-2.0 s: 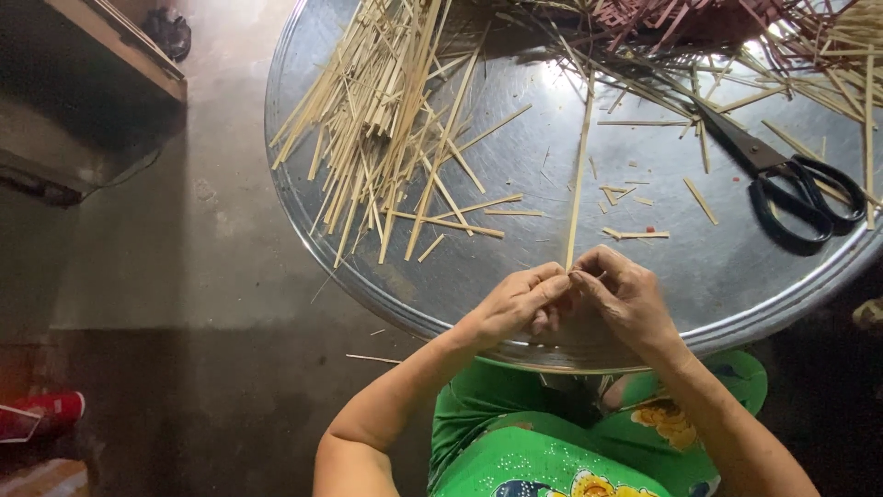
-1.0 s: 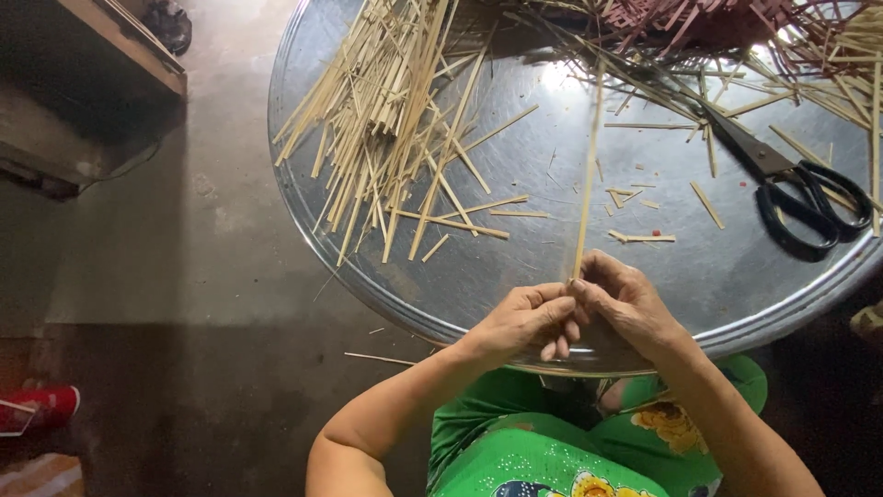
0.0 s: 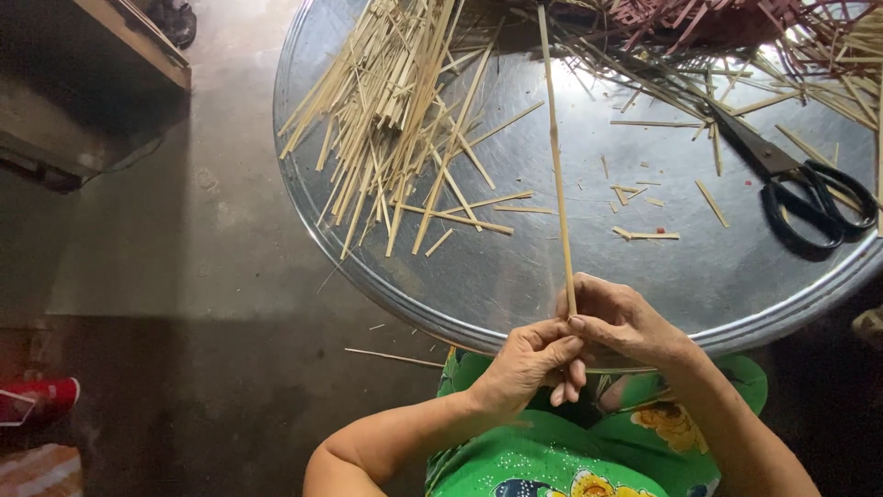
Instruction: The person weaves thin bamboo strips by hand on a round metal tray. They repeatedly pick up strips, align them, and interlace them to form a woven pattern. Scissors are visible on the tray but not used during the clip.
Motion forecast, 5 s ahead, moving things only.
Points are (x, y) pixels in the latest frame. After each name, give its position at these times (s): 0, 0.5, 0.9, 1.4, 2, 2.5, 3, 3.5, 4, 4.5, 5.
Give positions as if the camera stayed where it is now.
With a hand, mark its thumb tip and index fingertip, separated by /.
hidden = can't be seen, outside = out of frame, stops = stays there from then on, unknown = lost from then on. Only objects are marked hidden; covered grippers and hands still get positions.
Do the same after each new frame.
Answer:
long bamboo strip: (556, 163) (569, 176) (574, 157) (599, 138) (607, 137) (599, 144) (602, 143) (584, 148) (558, 140) (567, 165) (565, 165)
left hand: (578, 342)/(587, 349) (582, 333)/(590, 337) (585, 326)/(591, 342) (587, 293)/(580, 302) (586, 289)/(578, 300) (541, 253)/(542, 243) (569, 289)/(571, 289) (528, 249)/(542, 272) (567, 302)/(576, 297) (565, 307)/(572, 304) (567, 313)/(574, 303)
right hand: (573, 324)/(562, 320) (569, 311)/(565, 312) (574, 296)/(569, 300) (581, 263)/(577, 262) (583, 264)/(583, 262) (582, 265)/(580, 264) (587, 264)/(585, 263) (576, 274)/(572, 271) (572, 276)/(578, 222) (567, 277)/(568, 269) (567, 278)/(564, 265)

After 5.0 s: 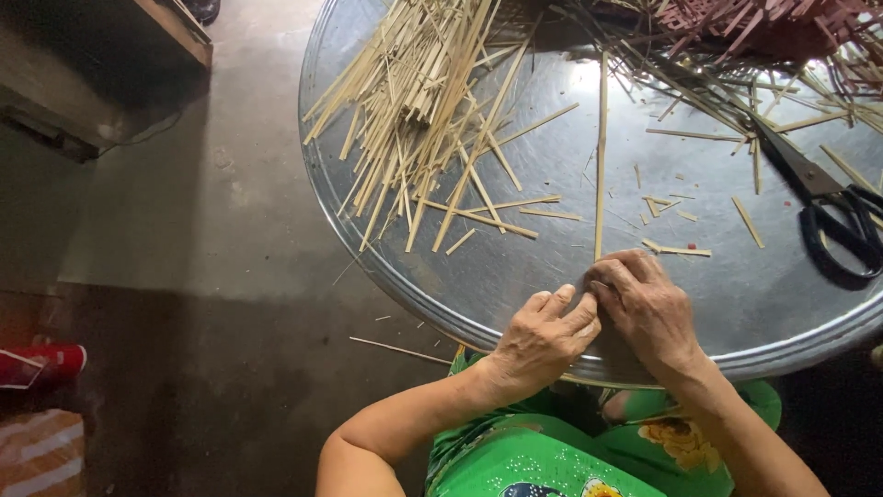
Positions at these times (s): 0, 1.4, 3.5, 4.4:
long bamboo strip: (480, 139) (480, 139) (528, 137) (550, 200)
left hand: (591, 324)/(599, 315) (465, 207)/(455, 199) (461, 196)/(461, 197) (481, 203)/(472, 203)
right hand: (592, 288)/(589, 275) (605, 275)/(602, 261) outside (659, 199)/(654, 190)

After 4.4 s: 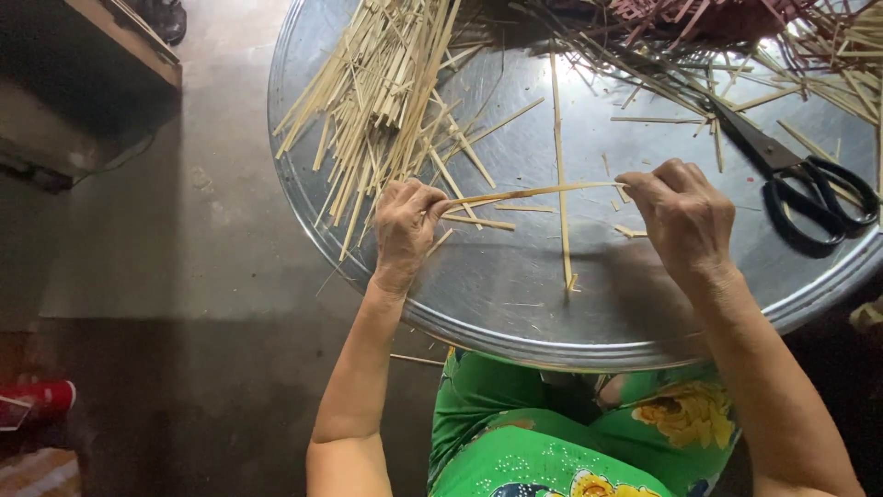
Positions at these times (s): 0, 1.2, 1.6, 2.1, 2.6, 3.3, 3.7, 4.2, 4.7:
long bamboo strip: (560, 171) (562, 170) (563, 172) (573, 172) (569, 169) (555, 178) (415, 187) (526, 194) (565, 234)
long bamboo strip: (524, 193) (566, 232) (568, 269) (566, 276) (625, 211) (625, 210) (628, 213) (640, 218) (591, 225)
left hand: (455, 201)/(446, 202) (577, 296)/(579, 278) (570, 284)/(571, 279) (590, 272)/(588, 278) (575, 287)/(571, 288) (564, 316)/(571, 308) (353, 169)/(364, 182) outside (560, 212)/(559, 216)
right hand: (628, 185)/(623, 177) (617, 242)/(609, 229) (611, 281)/(595, 270) (619, 282)/(606, 271) (661, 243)/(658, 235) (638, 231)/(633, 223) (626, 242)/(627, 225) (640, 234)/(640, 234) (592, 266)/(587, 248)

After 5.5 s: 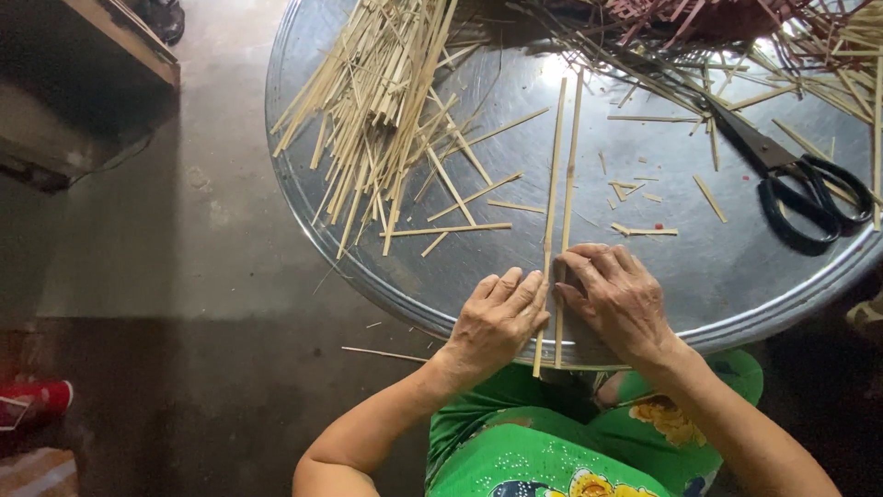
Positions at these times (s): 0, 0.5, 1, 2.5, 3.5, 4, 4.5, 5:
long bamboo strip: (549, 228) (548, 223) (543, 210) stops
long bamboo strip: (567, 218) (563, 217) (560, 210) stops
left hand: (552, 311)/(548, 285) (551, 306)/(547, 278) (546, 293)/(543, 266) (548, 296)/(555, 268) stops
right hand: (557, 284)/(561, 256) (555, 285)/(555, 254) (552, 275)/(555, 243) (557, 274)/(550, 244) (549, 279)/(552, 244) (564, 273)/(547, 241) (557, 275)/(545, 243) (571, 261)/(540, 230)

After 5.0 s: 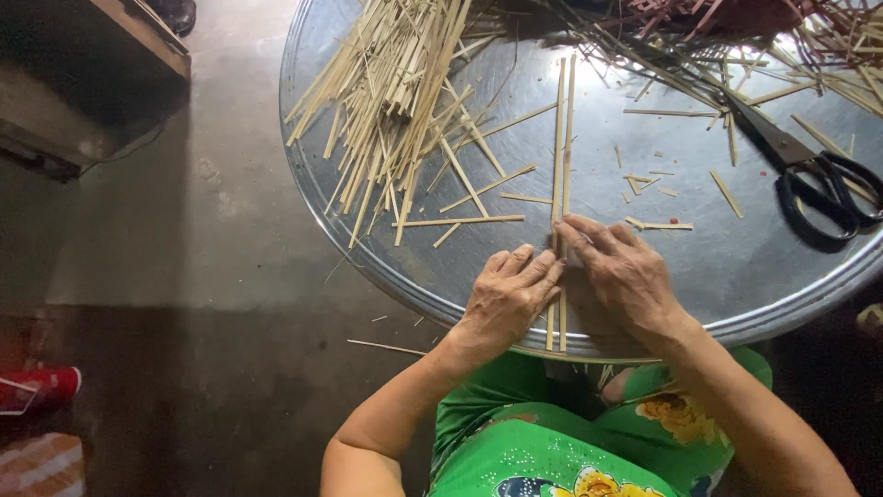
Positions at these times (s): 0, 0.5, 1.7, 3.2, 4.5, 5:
left hand: (561, 286)/(564, 264) (563, 286)/(568, 262) (562, 287)/(566, 266) (551, 282)/(550, 286) (561, 286)/(570, 265) (560, 287)/(568, 267)
right hand: (584, 254)/(553, 223) (586, 251)/(557, 227) (581, 252)/(553, 223) (440, 178)/(422, 164) unknown

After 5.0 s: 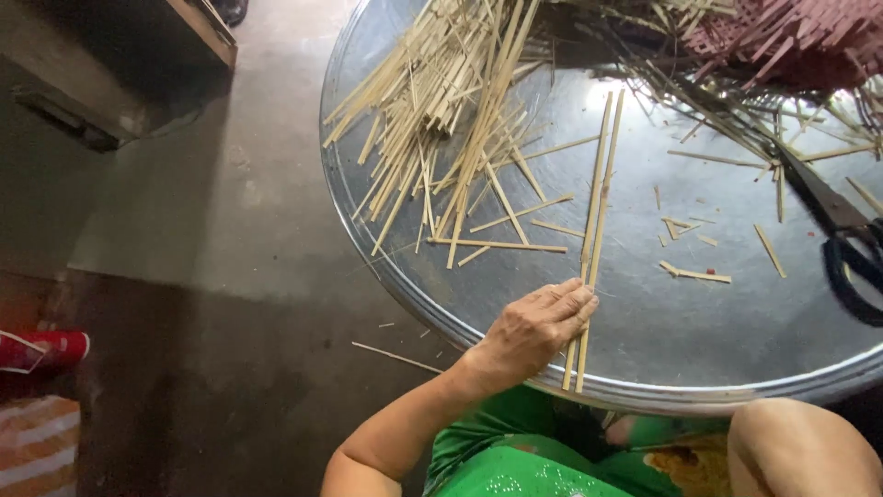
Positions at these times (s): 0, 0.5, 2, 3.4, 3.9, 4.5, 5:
bunch of long bamboo strips: (487, 117) (487, 117) (499, 140) (499, 142) (502, 139) (506, 137) (504, 146)
left hand: (587, 325)/(597, 305) (580, 321)/(598, 299) (576, 323)/(577, 326) (574, 318)/(572, 327) (580, 318)/(588, 316) stops

